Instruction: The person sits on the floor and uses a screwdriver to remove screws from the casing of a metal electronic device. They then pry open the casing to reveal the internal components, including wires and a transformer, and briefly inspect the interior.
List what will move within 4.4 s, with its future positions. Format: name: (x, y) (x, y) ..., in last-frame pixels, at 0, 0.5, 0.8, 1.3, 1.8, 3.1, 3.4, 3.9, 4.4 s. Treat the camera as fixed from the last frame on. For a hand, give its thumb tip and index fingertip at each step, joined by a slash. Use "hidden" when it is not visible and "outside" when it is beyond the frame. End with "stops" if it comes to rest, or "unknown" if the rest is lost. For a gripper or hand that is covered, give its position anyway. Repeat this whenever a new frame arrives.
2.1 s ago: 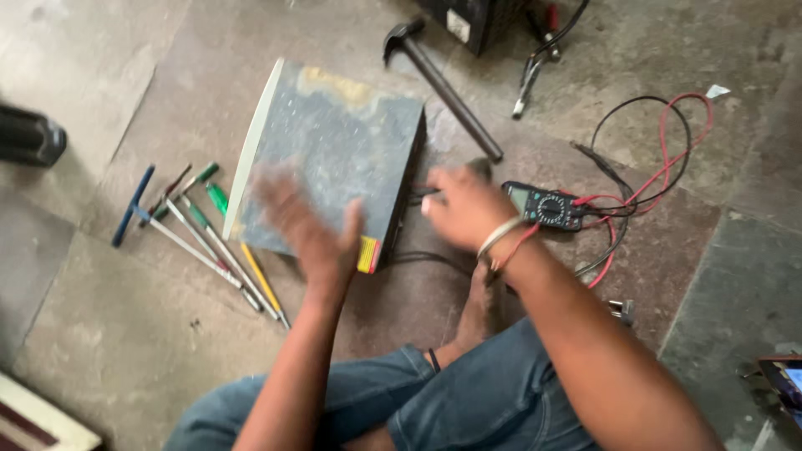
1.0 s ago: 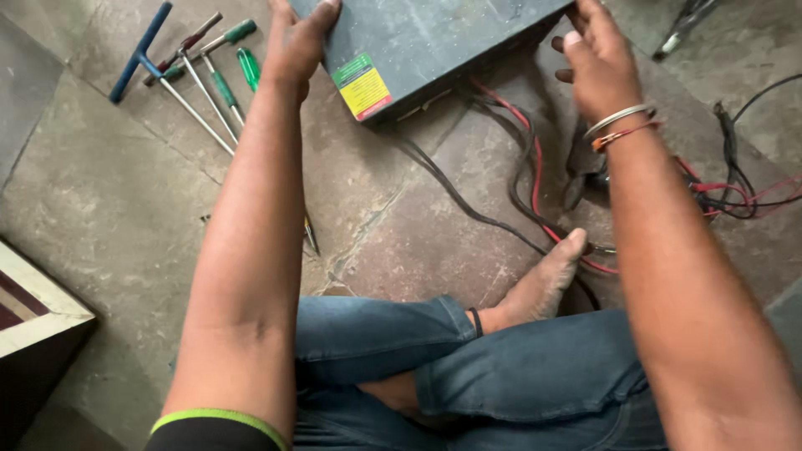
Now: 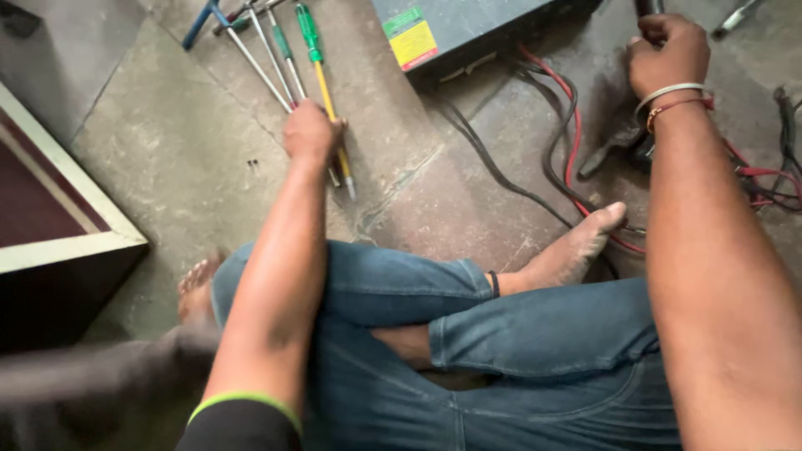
yellow screwdriver with green handle: (325, 95) (314, 147) (424, 176) (456, 198) (447, 185) (449, 191) stops
left hand: (341, 122)/(323, 122) (338, 93)/(373, 106) (444, 123)/(452, 132) (450, 110)/(452, 96) (437, 112)/(428, 79) (450, 107)/(445, 116) stops
right hand: (638, 47)/(642, 28) (454, 160)/(466, 78) (487, 215)/(490, 196) (497, 237)/(503, 221) (488, 235)/(485, 220) (479, 241)/(496, 228) (481, 237)/(481, 223) (482, 242)/(498, 223) (476, 247)/(492, 219)

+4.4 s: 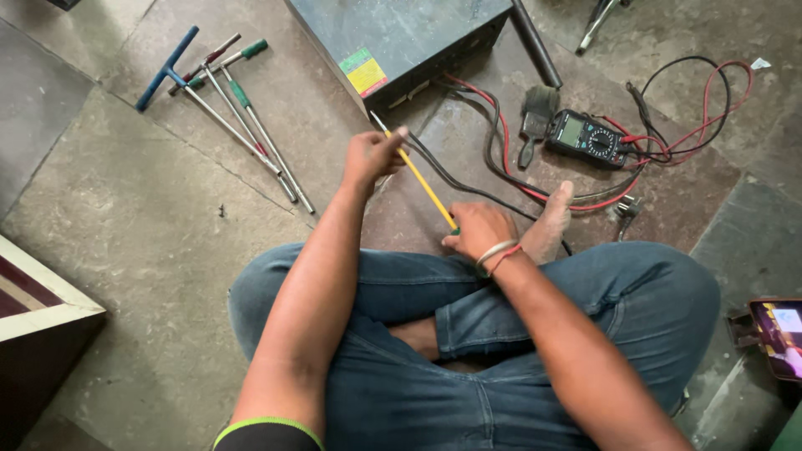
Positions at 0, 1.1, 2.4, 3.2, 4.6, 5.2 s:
yellow screwdriver with green handle: (426, 188) (425, 195) (428, 202) (474, 175) (544, 144) (542, 144)
left hand: (399, 132)/(400, 145) (401, 137)/(397, 149) (394, 137)/(395, 136) (278, 138)/(283, 145) (518, 93)/(508, 79) (522, 90)/(493, 66)
right hand: (447, 247)/(454, 222) (436, 248)/(447, 241) (433, 239)/(442, 233) (505, 219)/(508, 214) (569, 187)/(556, 183) (566, 190)/(556, 184)

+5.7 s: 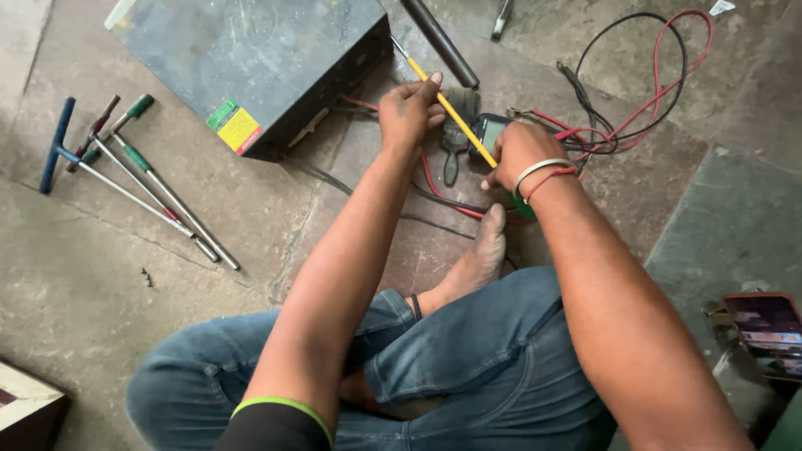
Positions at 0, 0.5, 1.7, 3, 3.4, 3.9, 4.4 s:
grey metal inverter box: (257, 65) (257, 65) (257, 65) (257, 65) (257, 65) (234, 51) (254, 66)
yellow screwdriver with green handle: (461, 125) (458, 130) (460, 131) (499, 109) (497, 114) (482, 73) (490, 63)
left hand: (435, 80)/(436, 91) (433, 78)/(439, 85) (408, 55)/(417, 59) (157, 252)/(170, 256) (120, 198)/(123, 210) outside (380, 75)/(344, 9)
right hand: (490, 187)/(504, 167) (480, 180)/(493, 166) (466, 156)/(483, 149) (503, 121)/(509, 129) (497, 126)/(508, 136) (481, 102)/(498, 106) (484, 90)/(501, 99)

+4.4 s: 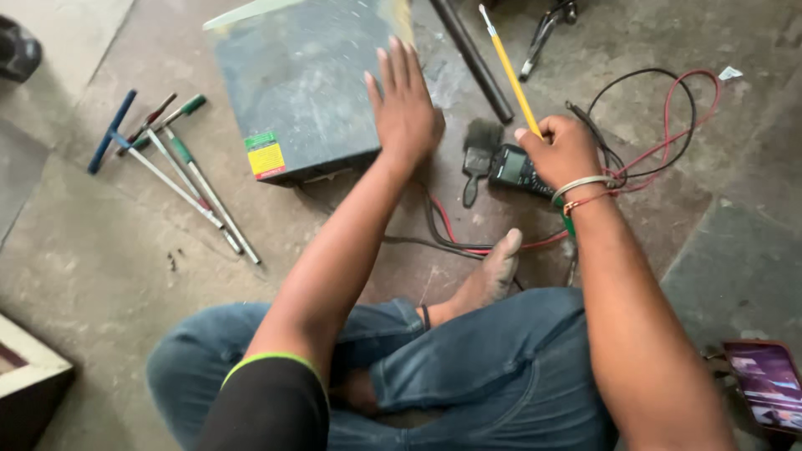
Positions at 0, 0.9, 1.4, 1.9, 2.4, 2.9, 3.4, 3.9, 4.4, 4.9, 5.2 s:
grey metal inverter box: (320, 88) (276, 69) (275, 72) (274, 75) stops
yellow screwdriver with green handle: (526, 113) (457, 70) (438, 55) (437, 86) (580, 375) outside (639, 399) (441, 178) (555, 139) (689, 127) (539, 138)
black multimeter with probe leads: (520, 170) (520, 170) (520, 170) (520, 170) (520, 170) (520, 170) (520, 170) (449, 135) (544, 114) (663, 131) (651, 152)
bunch of red and black power cables: (445, 238) (445, 238) (445, 238) (445, 238) (378, 220) (413, 205) (385, 225) (388, 234) (385, 243) (377, 248) (376, 251)
left hand: (425, 110)/(403, 50) (232, 71)/(200, 69) unknown
right hand: (518, 136)/(532, 146) (431, 52)/(423, 43) (400, 19)/(398, 7) (418, 94)/(421, 79) (542, 366)/(514, 337) outside (572, 400)/(546, 347) (421, 213)/(461, 163) (535, 169)/(562, 120) (640, 170)/(687, 155) (547, 170)/(542, 163)

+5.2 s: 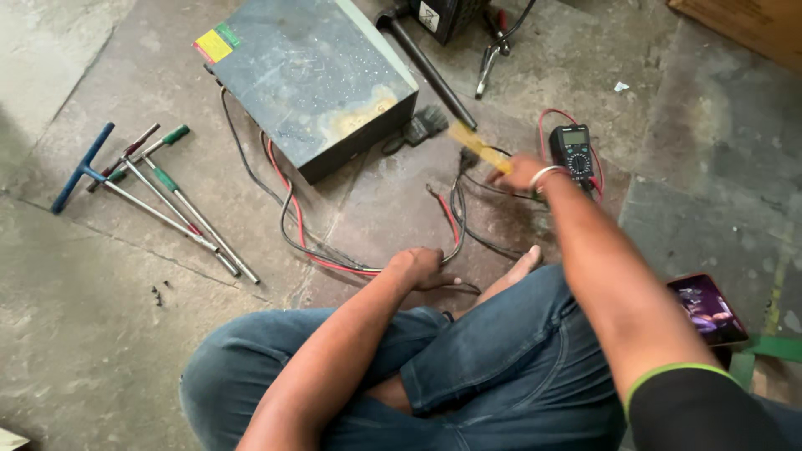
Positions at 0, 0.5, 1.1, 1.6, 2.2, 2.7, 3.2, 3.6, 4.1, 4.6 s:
yellow screwdriver with green handle: (491, 157) (514, 113) (664, 109) (638, 114) (607, 188) (588, 199) (404, 214) (373, 231) stops
bunch of red and black power cables: (370, 271) (369, 269) (388, 233) (404, 244) (337, 156) (52, 287) (94, 252) stops
left hand: (460, 283)/(436, 265) (455, 281)/(440, 265) (457, 213)/(458, 205) (474, 211)/(489, 184) (318, 164)/(321, 142) outside (187, 125)/(162, 135) (342, 197)/(337, 200) (334, 186)/(331, 185) (336, 183)/(335, 185)
right hand: (503, 180)/(497, 176) (513, 141)/(519, 133) (633, 128)/(627, 105) (603, 148)/(594, 133) (623, 154)/(613, 153) (584, 143)/(573, 146) (404, 226)/(409, 234) (372, 239)/(378, 245) stops

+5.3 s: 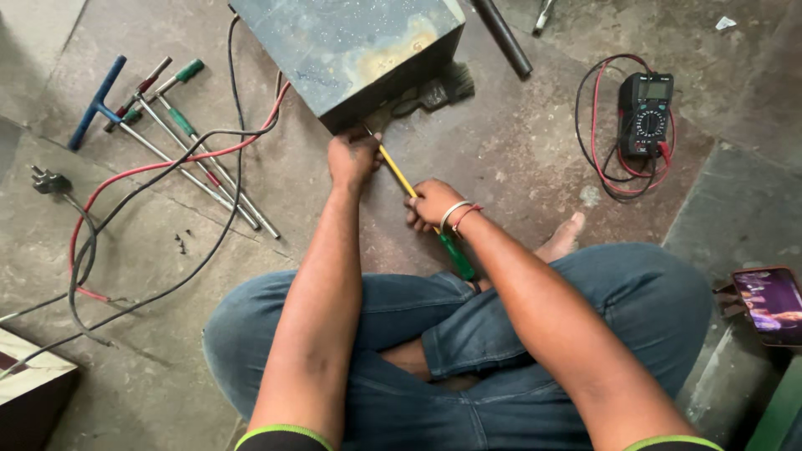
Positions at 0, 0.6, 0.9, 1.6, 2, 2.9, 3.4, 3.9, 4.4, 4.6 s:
yellow screwdriver with green handle: (414, 197) (416, 193) (422, 196) (413, 199) (414, 200) (412, 199) (415, 205) (426, 194) (416, 197) (440, 162)
left hand: (379, 133)/(376, 136) (394, 144)/(390, 154) (396, 141)/(391, 153) (383, 142)/(387, 146) (393, 143)/(392, 155) (383, 142)/(381, 155) (381, 145)/(374, 157) (385, 132)/(375, 146) (430, 163)/(400, 153) (395, 157)/(365, 142)
right hand: (410, 199)/(408, 209) (418, 209)/(419, 215) (443, 239)/(435, 230) (424, 229)/(428, 226) (420, 220)/(424, 221) (410, 216)/(412, 221) (421, 228)/(425, 222) (417, 210)/(414, 215) (421, 221)/(427, 219) (406, 223)/(411, 223)

